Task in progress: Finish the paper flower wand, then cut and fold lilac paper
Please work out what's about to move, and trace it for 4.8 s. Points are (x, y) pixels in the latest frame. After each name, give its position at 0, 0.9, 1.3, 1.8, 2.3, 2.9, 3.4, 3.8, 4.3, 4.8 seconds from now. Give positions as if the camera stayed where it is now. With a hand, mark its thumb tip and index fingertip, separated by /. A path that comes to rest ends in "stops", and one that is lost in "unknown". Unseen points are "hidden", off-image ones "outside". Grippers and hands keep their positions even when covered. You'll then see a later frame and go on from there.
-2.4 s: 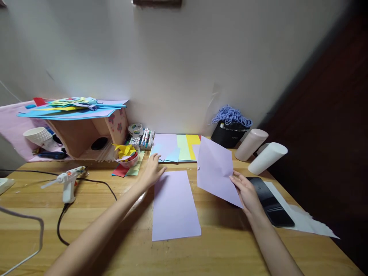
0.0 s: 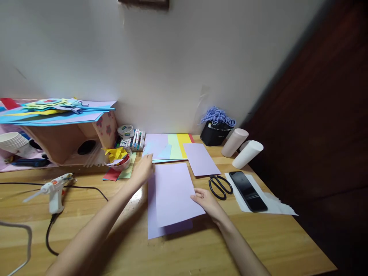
black scissors: (219, 185) (219, 185) (219, 185) (219, 185) (219, 185) (228, 185) (195, 188) (192, 192) stops
lilac paper sheet: (175, 192) (175, 167) (176, 172) (168, 167) (166, 165) (161, 149) (162, 142) (165, 147) stops
left hand: (151, 164)/(153, 156) (162, 173)/(162, 169) (166, 179)/(165, 176) (160, 173)/(160, 173) (159, 172)/(158, 172) (153, 158)/(153, 158) (153, 151)/(153, 152) (156, 154)/(156, 155) stops
right hand: (190, 196)/(188, 195) (188, 178)/(186, 172) (184, 184)/(181, 177) (186, 185)/(187, 185) (197, 178)/(193, 180) (229, 191)/(233, 196) (201, 182)/(186, 191) (196, 183)/(183, 197) (193, 185)/(185, 197) (191, 186)/(185, 197)

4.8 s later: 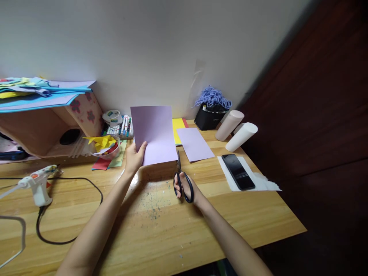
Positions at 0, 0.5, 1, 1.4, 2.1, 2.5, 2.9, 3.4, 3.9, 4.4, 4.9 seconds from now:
lilac paper sheet: (154, 136) (154, 136) (156, 137) (158, 138) (158, 139) (159, 139) (162, 141) (163, 141) (163, 142) (166, 145) (167, 145)
left hand: (146, 143)/(146, 143) (146, 143)/(146, 142) (147, 143)/(147, 145) (149, 144)/(148, 146) (149, 145)/(149, 146) (150, 145)/(149, 146) (152, 147)/(152, 148) (152, 147)/(152, 148) (154, 148)/(152, 150) (156, 149)/(155, 150) (157, 150)/(156, 151)

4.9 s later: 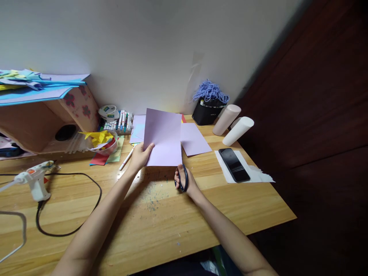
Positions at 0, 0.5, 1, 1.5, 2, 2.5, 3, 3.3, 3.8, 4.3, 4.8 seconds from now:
black scissors: (182, 169) (182, 166) (196, 160) (207, 156) stops
creased lilac paper sheet: (194, 139) (194, 139) (194, 139) (194, 139) (176, 136) (167, 157) (171, 161) (169, 165) (171, 176) stops
lilac paper sheet: (163, 138) (162, 137) (147, 141) (143, 147) stops
left hand: (154, 144)/(154, 146) (153, 143)/(151, 146) (140, 146)/(137, 148) (183, 147)/(180, 155) (160, 144)/(161, 144) (150, 163)/(149, 159) (171, 179)/(172, 171) (146, 172)/(143, 165) (158, 172)/(158, 158) (164, 163)/(164, 153) (163, 160)/(163, 150)

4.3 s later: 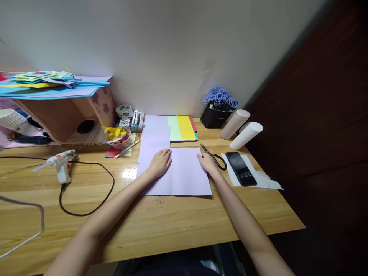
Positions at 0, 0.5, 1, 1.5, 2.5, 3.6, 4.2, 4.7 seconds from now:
creased lilac paper sheet: (181, 172) (181, 172) (181, 172) (186, 167) (191, 165) (201, 172) (175, 165) (164, 171)
torn lilac paper half: hidden hidden hidden hidden hidden (160, 173) (150, 173) (161, 172)
left hand: (172, 160)/(172, 151) (171, 157)/(172, 149) (170, 156)/(172, 148) (171, 162)/(172, 150) (172, 161)/(173, 149) (171, 166)/(174, 154) (145, 162)/(143, 156) (154, 169)/(152, 165)
right hand: (197, 154)/(200, 161) (197, 157)/(202, 164) (199, 161)/(201, 170) (199, 154)/(200, 159) (200, 165)/(200, 163) (209, 178)/(211, 174) (187, 169)/(185, 167) (178, 167)/(179, 163)

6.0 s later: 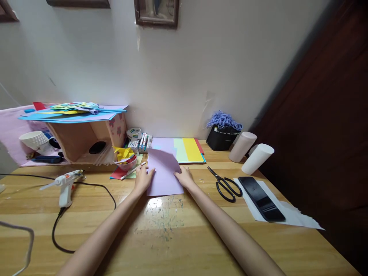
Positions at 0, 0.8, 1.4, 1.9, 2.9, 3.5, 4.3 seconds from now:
creased lilac paper sheet: (164, 172) (177, 173) (180, 180) (194, 177) (187, 209) stops
lilac paper sheet: (164, 176) (177, 174) (179, 180) (162, 163) stops
torn lilac paper half: (164, 174) (177, 173) (179, 181) (162, 163) stops
left hand: (154, 168)/(151, 167) (169, 173)/(166, 166) (167, 173)/(170, 175) (154, 156)/(155, 160) (173, 198)/(176, 184) (172, 195)/(177, 186) (175, 202)/(182, 192)
right hand: (173, 171)/(174, 170) (188, 166)/(188, 162) (197, 173)/(200, 178) (207, 173)/(205, 173) (198, 209)/(185, 198) (192, 210)/(181, 201) (193, 212)/(182, 202)

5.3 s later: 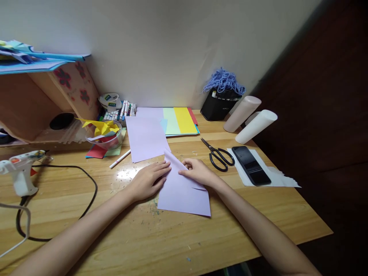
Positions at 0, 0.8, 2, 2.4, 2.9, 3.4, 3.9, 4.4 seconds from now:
creased lilac paper sheet: (183, 188) (161, 195) (158, 198) (157, 199) (155, 197) (157, 196) (159, 199) (164, 198)
left hand: (165, 179)/(174, 168) (163, 179)/(149, 180) (160, 182)/(153, 183) (159, 182)/(154, 185) (158, 181)/(154, 183) (160, 179)/(157, 180) (160, 179)/(159, 181) (164, 180)/(162, 182)
right hand: (179, 173)/(180, 169) (182, 169)/(179, 167) (191, 161)/(189, 161) (190, 161)/(189, 162) (191, 162)/(189, 162) (182, 174)/(179, 166) (188, 161)/(188, 165) (182, 166)/(185, 174)

